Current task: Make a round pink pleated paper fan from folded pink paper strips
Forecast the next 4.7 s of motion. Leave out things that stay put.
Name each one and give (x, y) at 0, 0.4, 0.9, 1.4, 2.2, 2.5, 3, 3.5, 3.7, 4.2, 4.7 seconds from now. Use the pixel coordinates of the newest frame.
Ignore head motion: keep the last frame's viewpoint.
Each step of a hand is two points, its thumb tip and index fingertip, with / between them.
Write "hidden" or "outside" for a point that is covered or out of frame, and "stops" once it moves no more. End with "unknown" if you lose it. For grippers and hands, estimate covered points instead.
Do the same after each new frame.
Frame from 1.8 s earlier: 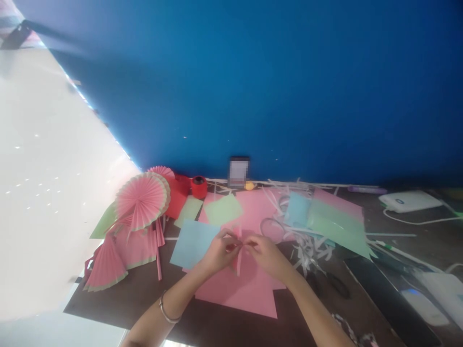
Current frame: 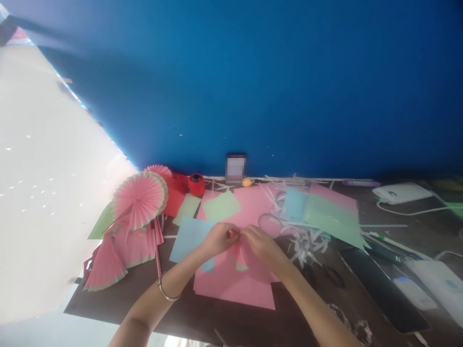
small pink pleated paper fan: (240, 253) (245, 239) (245, 232) (243, 233) (232, 220) (236, 232) (232, 237) stops
left hand: (235, 236)/(240, 239) (240, 222)/(241, 226) (242, 216)/(241, 219) (236, 216)/(239, 219) (233, 220)/(237, 223) (231, 227)/(235, 224) (228, 228)/(233, 228) (232, 225)/(234, 225) (230, 220)/(233, 224) stops
right hand: (246, 237)/(236, 236) (246, 217)/(240, 222) (244, 210)/(239, 209) (242, 211)/(239, 214) (239, 220)/(233, 217) (238, 221)/(234, 219) (236, 224)/(233, 224) (236, 224)/(234, 225) (236, 224)/(234, 225) stops

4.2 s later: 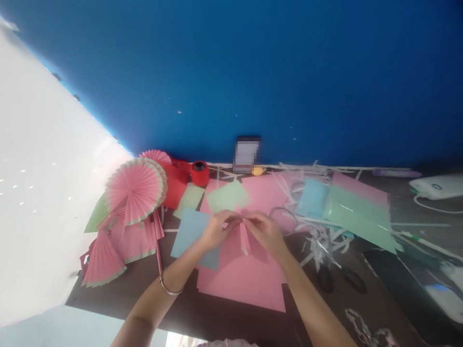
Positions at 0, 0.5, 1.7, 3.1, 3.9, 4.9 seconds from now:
small pink pleated paper fan: (245, 238) (245, 237) (237, 236) (240, 249) (242, 250) (245, 249)
left hand: (239, 220)/(241, 220) (237, 221)/(241, 222) (231, 226)/(240, 226) (236, 230)/(236, 234) (242, 232)/(244, 229) (246, 230)/(244, 234)
right hand: (245, 220)/(244, 220) (247, 218)/(245, 221) (246, 219)/(245, 223) (251, 222)/(250, 233) (246, 224)/(244, 229) (247, 227)/(241, 226)

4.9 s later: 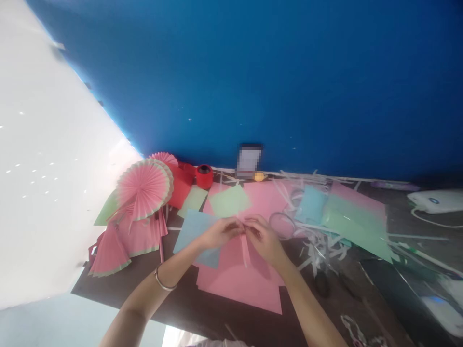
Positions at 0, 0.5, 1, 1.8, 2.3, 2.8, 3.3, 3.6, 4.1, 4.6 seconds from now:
small pink pleated paper fan: (245, 248) (245, 249) (242, 250) (239, 252) (239, 259) (247, 260) (242, 250) (239, 250) (240, 251) (236, 246)
left hand: (246, 230)/(244, 234) (241, 230)/(241, 231) (241, 230)/(241, 232) (238, 239)/(246, 241) (236, 241)/(247, 246) (240, 239)/(246, 242) (244, 227)/(242, 230) (242, 231)/(241, 230) (240, 233)/(241, 232) (242, 228)/(241, 229)
right hand: (247, 228)/(241, 227) (245, 227)/(239, 223) (245, 228)/(242, 231) (250, 232)/(242, 229) (255, 242)/(241, 236) (253, 240)/(243, 238) (251, 240)/(240, 234) (251, 235)/(242, 231) (250, 235)/(243, 234) (248, 238)/(239, 232)

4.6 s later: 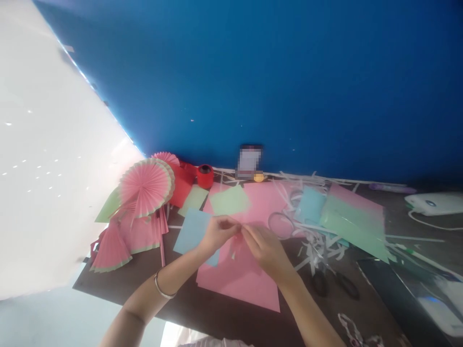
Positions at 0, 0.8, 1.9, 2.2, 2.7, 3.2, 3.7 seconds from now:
small pink pleated paper fan: (236, 244) (241, 238) (248, 272) (249, 266) (250, 258) (242, 255) (235, 250)
left hand: (242, 226)/(241, 228) (234, 232)/(243, 231) (229, 252)/(239, 258) (228, 248)/(240, 253) (229, 248)/(238, 252) (234, 232)/(234, 236) (237, 229)/(235, 233)
right hand: (248, 236)/(238, 230) (249, 232)/(242, 222) (250, 246)/(239, 249) (251, 243)/(242, 247) (254, 235)/(247, 238) (250, 234)/(245, 239) (253, 238)/(241, 236)

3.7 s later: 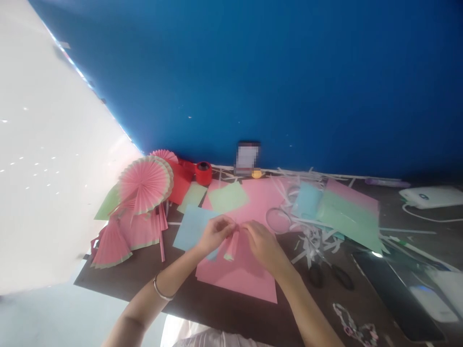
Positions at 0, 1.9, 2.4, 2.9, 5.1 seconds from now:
small pink pleated paper fan: (233, 244) (244, 228) (237, 225) (238, 222) hidden
black-handled scissors: (323, 263) (340, 269) (247, 218) (248, 217) (257, 227)
left hand: (235, 223)/(234, 228) (236, 209)/(232, 213) (236, 212)/(233, 216) (237, 217)/(236, 214) unknown
right hand: (251, 232)/(239, 231) (326, 264)/(338, 282) (244, 220)/(243, 218) (242, 219)/(246, 218) (249, 232)/(253, 224)

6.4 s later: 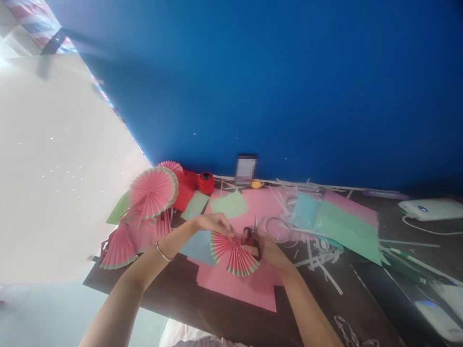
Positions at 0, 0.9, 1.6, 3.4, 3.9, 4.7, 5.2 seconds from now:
small pink pleated paper fan: (234, 254) (240, 252) (242, 251) (239, 250) (238, 242) (235, 229) (232, 222)
black-handled scissors: (253, 238) (254, 238) (250, 240) (249, 239) (249, 237) (263, 239) (253, 229)
left hand: (232, 237)/(232, 240) (232, 228)/(241, 235) (238, 237)/(237, 242) (236, 238)/(237, 238) unknown
right hand: (241, 247)/(246, 240) (245, 246)/(249, 241) (250, 247)/(251, 241) (246, 247)/(248, 239) (245, 243)/(247, 236) (265, 245)/(272, 248) (259, 238)/(269, 244)

